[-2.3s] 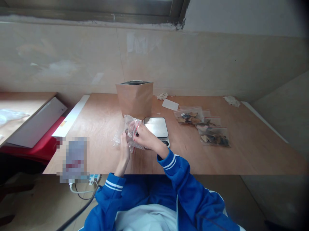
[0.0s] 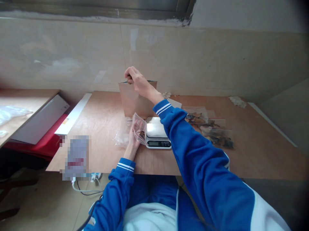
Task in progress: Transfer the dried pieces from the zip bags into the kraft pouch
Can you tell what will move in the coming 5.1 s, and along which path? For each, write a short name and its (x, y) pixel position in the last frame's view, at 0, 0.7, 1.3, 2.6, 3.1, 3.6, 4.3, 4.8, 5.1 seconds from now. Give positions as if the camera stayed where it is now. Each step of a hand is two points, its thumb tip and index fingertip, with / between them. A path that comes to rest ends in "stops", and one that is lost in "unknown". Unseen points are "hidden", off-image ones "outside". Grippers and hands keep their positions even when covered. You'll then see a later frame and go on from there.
clear zip bag with red seal: (140, 128) (139, 129) (138, 130) (141, 135) (140, 136) (140, 135) (136, 131) stops
pinch of dark brown dried pieces: (141, 135) (141, 134) (140, 135) (143, 141) (142, 142) (141, 141) hidden hidden hidden
left hand: (135, 123)/(137, 121) (136, 124)/(137, 122) (134, 124)/(136, 122) (140, 127)/(141, 127) (139, 128)/(140, 128) (136, 128)/(137, 126) (133, 127)/(140, 124) stops
right hand: (127, 75)/(127, 78) (130, 81)/(126, 84) (144, 89)/(141, 85) (170, 128)/(169, 122) (173, 121)/(173, 117) (136, 82)/(133, 86) (142, 138)/(138, 135) (138, 137)/(133, 132) (141, 139)/(137, 138)

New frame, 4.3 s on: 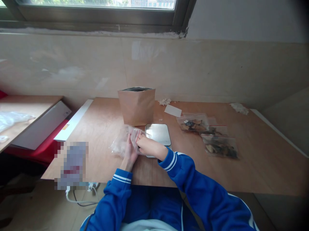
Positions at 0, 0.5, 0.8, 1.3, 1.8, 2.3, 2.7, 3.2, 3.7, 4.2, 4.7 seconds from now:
clear zip bag with red seal: (135, 138) (136, 138) (136, 138) (139, 138) (139, 135) (137, 136) (137, 135) (137, 137) (136, 137) (138, 139) (146, 136)
pinch of dark brown dried pieces: hidden hidden hidden hidden hidden (141, 127) (137, 84) (133, 90) hidden hidden hidden
left hand: (131, 134)/(138, 131) (133, 135)/(139, 131) (134, 135)/(139, 130) (133, 133)/(140, 130) (135, 135)/(140, 133) (133, 134)/(134, 130) (132, 135)/(133, 130) (133, 136)/(134, 131) (132, 135)/(135, 132) (132, 134)/(136, 132) (149, 146)/(148, 145)
right hand: (140, 145)/(137, 142) (136, 144)/(131, 139) (139, 147)/(136, 145) (143, 146)/(139, 145) (142, 142)/(138, 143) (142, 124)/(138, 126) (137, 83)/(135, 82) (135, 89)/(133, 91) (137, 86)/(135, 88) (139, 127)/(142, 133) (155, 119)/(151, 123)

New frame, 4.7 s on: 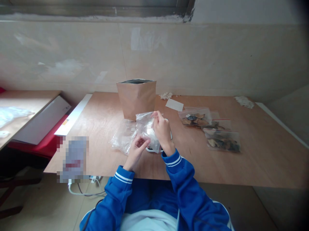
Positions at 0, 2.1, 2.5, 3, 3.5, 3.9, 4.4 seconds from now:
clear zip bag with red seal: (147, 130) (131, 135) (129, 142) stops
clear zip bag with red seal: (223, 141) hidden (186, 149) (154, 159) (152, 156) (152, 157) (148, 148)
left hand: (150, 141)/(149, 140) (135, 139)/(130, 130) (159, 147)/(163, 147) (153, 148)/(153, 155) (150, 154)/(154, 155) (150, 155)/(154, 157) (147, 148)/(150, 156)

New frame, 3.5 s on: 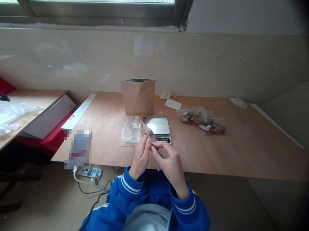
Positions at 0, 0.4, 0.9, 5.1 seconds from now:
clear zip bag with red seal: (151, 141) (150, 142) (147, 134) (136, 124)
left hand: (150, 141)/(153, 144) (150, 142)/(153, 145) (147, 135)/(149, 143) (133, 122)/(138, 119)
right hand: (153, 147)/(152, 148) (153, 145)/(152, 148) (152, 136)/(149, 139) (139, 119)/(139, 121)

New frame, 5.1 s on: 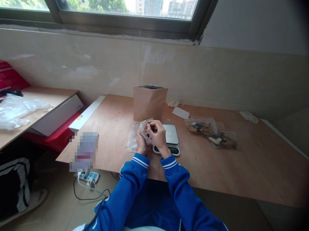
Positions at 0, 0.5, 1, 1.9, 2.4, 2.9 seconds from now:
handful of dark dried pieces: (154, 128) (148, 71) (151, 81) (150, 90) hidden hidden
right hand: (149, 125)/(149, 128) (145, 67)/(145, 71) (148, 79)/(147, 80) (144, 87)/(147, 91) (147, 90)/(148, 95) (150, 93)/(147, 92)

